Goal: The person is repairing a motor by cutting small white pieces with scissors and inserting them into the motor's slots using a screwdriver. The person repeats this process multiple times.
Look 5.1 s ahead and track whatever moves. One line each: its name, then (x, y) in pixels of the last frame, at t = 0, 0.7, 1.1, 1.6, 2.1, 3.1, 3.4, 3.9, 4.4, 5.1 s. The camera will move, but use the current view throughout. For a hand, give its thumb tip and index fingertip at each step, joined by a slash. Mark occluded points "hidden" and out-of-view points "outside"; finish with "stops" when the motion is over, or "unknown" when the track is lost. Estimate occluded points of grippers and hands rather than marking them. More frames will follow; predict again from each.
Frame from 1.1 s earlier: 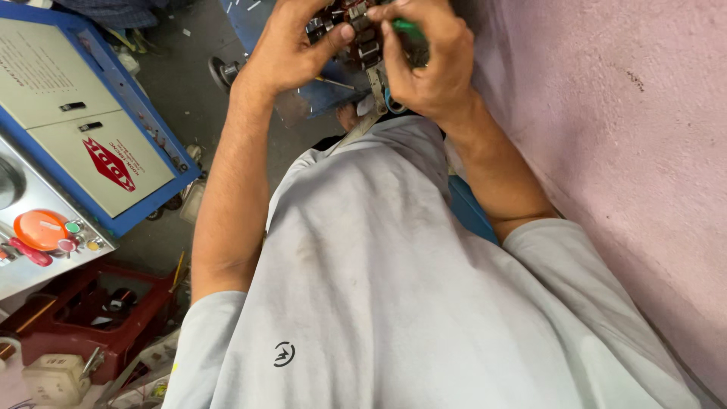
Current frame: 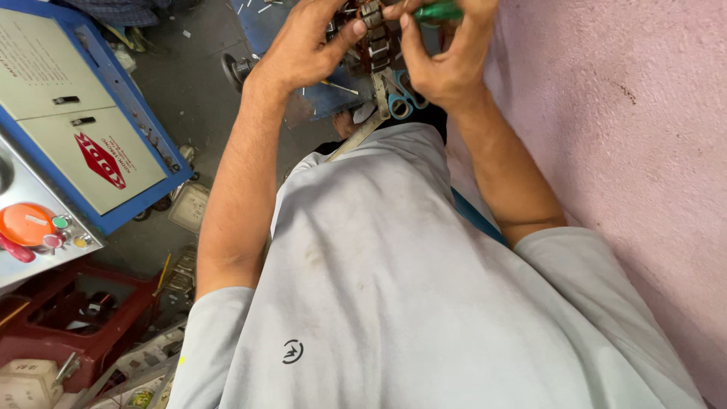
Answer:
green-handled screwdriver: (433, 13) (416, 8) outside hidden hidden (420, 103) (417, 117) (411, 144) (402, 152) (417, 144)
blue-handled scissors: (394, 92) (394, 92) (394, 92) (394, 92) (394, 92) (394, 92) (385, 66) (349, 117) (338, 134) (354, 125)
small white insulation piece: hidden hidden hidden hidden hidden (358, 114) (327, 103) (249, 69) (234, 75) (229, 80)
copper-wound motor stator: (374, 32) (374, 31) (375, 31) (346, 15) stops
left hand: (363, 26)/outside (364, 22)/outside (369, 28)/outside (346, 90)/(338, 48) (320, 135)/(304, 104) (349, 112)/(343, 89) (323, 104)/(325, 86) (254, 74)/(234, 55) (240, 77)/(220, 60) (237, 81)/(206, 43)
right hand: (404, 10)/outside (387, 5)/(393, 8) outside outside unknown

